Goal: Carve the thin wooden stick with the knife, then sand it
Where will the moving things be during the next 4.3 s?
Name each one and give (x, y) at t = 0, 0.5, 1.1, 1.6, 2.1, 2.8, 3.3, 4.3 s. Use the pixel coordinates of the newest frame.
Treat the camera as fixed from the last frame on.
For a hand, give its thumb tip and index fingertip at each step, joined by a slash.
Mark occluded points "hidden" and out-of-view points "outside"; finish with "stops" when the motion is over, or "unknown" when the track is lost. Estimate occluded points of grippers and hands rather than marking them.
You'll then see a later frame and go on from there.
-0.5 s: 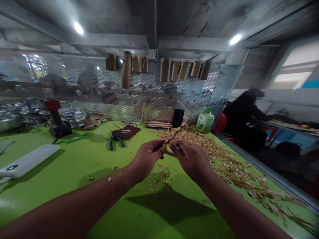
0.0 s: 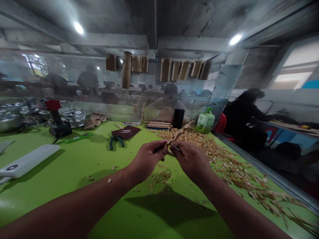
thin carved wooden stick: (178, 134) (178, 135) (176, 133) (167, 130) (170, 131) (173, 136) stops
red-handled utility knife: (176, 148) (176, 148) (177, 146) (183, 145) (182, 143) (177, 142) stops
left hand: (173, 150)/(174, 144) (172, 150)/(173, 143) (171, 149)/(173, 149) (164, 145)/(167, 149) (165, 145)/(168, 147) (171, 153)/(174, 148) (172, 152)/(176, 149) (173, 154)/(173, 145)
right hand: (173, 148)/(169, 149) (173, 148)/(170, 149) (177, 146)/(178, 149) (177, 144)/(181, 147) (177, 143)/(177, 151) (176, 143)/(179, 152) (173, 145)/(178, 155) (174, 144)/(179, 154)

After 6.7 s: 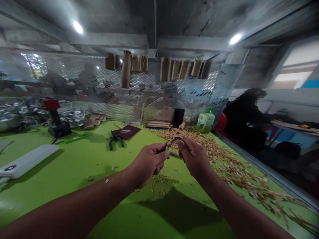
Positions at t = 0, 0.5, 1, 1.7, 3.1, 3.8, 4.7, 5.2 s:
red-handled utility knife: (179, 141) (178, 142) (177, 142) (178, 142) (177, 142) (176, 142) (178, 141) (182, 159)
left hand: (172, 153)/(175, 149) (172, 153)/(174, 153) (171, 153)/(175, 149) (171, 154)/(172, 156) stops

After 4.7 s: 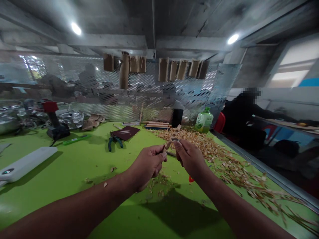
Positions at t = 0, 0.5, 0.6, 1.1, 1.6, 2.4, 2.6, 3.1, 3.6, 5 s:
red-handled utility knife: (176, 141) (180, 159) (181, 157) (175, 142) (173, 144) (172, 144) (174, 142) stops

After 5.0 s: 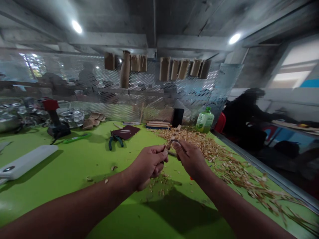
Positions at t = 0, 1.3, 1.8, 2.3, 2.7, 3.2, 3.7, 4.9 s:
thin carved wooden stick: (171, 139) (173, 136) (173, 137) (174, 135) (171, 130) (176, 133) (177, 133) (166, 131)
red-handled utility knife: (175, 141) (174, 143) (177, 141) (175, 144) (174, 145) (175, 147) (175, 147) (184, 142)
left hand: (170, 153)/(169, 157) (170, 152)/(170, 157) (170, 152)/(169, 158) (169, 150)/(168, 157) (164, 145)/(168, 145) (168, 148)/(172, 145) (168, 150)/(173, 146) (164, 146)/(164, 144)
right hand: (173, 144)/(178, 155) (172, 144)/(177, 157) (175, 143)/(181, 155) (173, 144)/(178, 157) (171, 148)/(168, 147) (173, 148)/(169, 145) (173, 147)/(169, 144) (177, 141)/(177, 140)

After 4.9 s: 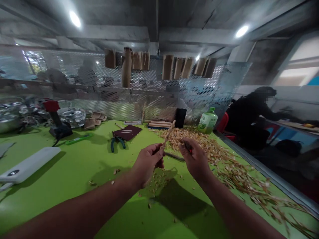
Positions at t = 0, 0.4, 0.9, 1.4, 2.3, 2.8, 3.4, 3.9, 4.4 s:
thin carved wooden stick: (168, 135) (163, 131) (157, 128) (164, 131) (172, 136) (176, 139) (172, 137) (173, 137) (174, 138)
red-handled utility knife: (187, 147) (182, 150) (179, 154) (177, 154) (173, 154) stops
left hand: (167, 151)/(166, 148) (164, 147)/(161, 145) (159, 144)/(157, 143) (165, 147)/(158, 144) (166, 148)/(165, 150) (166, 149)/(167, 151) (166, 149)/(168, 151) (167, 149)/(169, 147) (168, 150)/(172, 150)
right hand: (180, 145)/(179, 143) (174, 149)/(175, 150) (171, 153)/(170, 154) unknown

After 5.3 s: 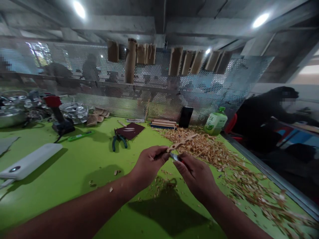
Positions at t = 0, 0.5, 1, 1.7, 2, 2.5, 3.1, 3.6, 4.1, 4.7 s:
thin carved wooden stick: (181, 143) (174, 138) (172, 139) (177, 147) (177, 147) (180, 149) (180, 147) stops
red-handled utility knife: (176, 158) (184, 153) (179, 155) (178, 155) (178, 155) (180, 157) (187, 166) (183, 154) (180, 156) (180, 156)
left hand: (172, 155)/(175, 152) (168, 152)/(167, 159) (169, 153)/(169, 152) (175, 160)/(175, 162) (174, 159)/(174, 163) (175, 161)/(177, 162) (175, 158)/(173, 165) (175, 161)/(171, 157) stops
right hand: (175, 161)/(179, 168) (182, 157)/(184, 162) (180, 158)/(181, 164) (180, 156)/(184, 169) (181, 156)/(185, 169) (182, 160)/(190, 171) (184, 168)/(188, 171) (183, 157)/(188, 168) (179, 159)/(188, 170) (179, 160)/(188, 172)

